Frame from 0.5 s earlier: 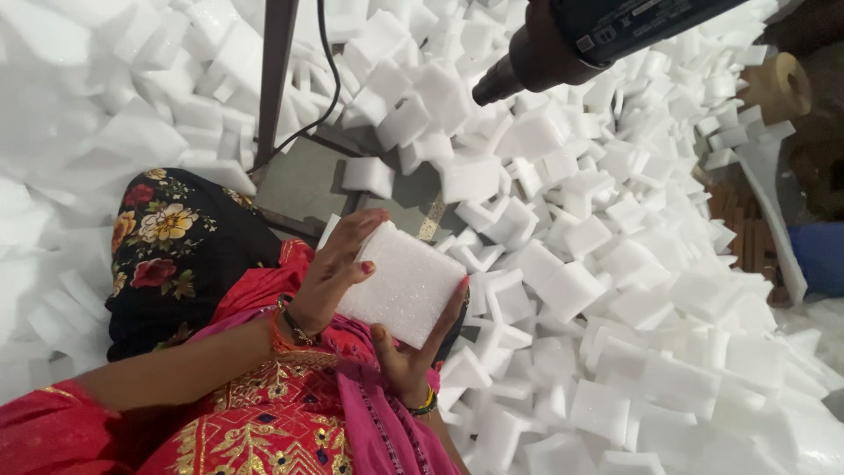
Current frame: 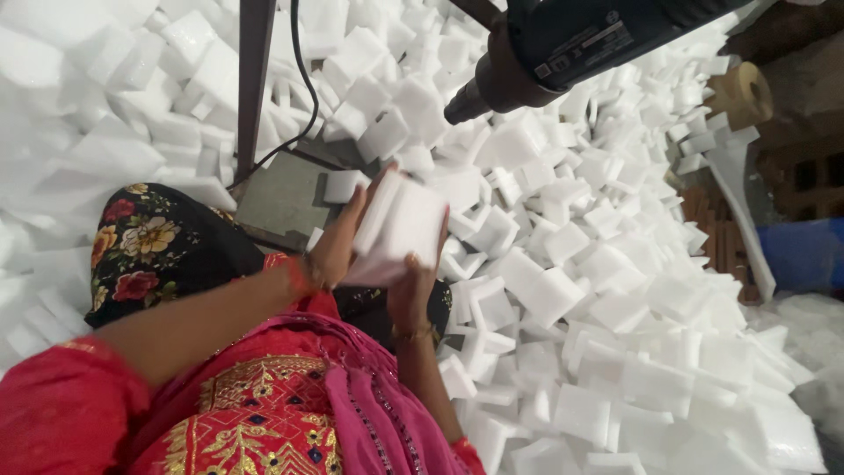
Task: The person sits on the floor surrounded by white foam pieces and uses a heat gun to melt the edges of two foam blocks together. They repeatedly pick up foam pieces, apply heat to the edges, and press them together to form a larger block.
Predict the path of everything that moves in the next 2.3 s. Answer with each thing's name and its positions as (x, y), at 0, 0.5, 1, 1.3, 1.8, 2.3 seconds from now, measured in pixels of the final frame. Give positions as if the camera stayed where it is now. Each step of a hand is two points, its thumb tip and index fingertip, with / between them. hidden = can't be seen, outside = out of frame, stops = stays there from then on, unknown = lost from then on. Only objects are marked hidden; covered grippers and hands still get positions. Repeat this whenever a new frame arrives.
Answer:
white foam block assembly: (397, 230) (450, 134) (421, 247) (389, 270) (368, 267) (363, 272)
left hand: (359, 184)/(396, 169) (419, 66)/(448, 65) (382, 223)/(401, 181) (367, 290)/(363, 209) (348, 273)/(343, 207) (343, 262)/(343, 215)
right hand: (410, 257)/(444, 210) (476, 146)/(465, 130) (395, 281)/(474, 233) (379, 304)/(442, 245) (348, 311)/(427, 251) (346, 306)/(422, 251)

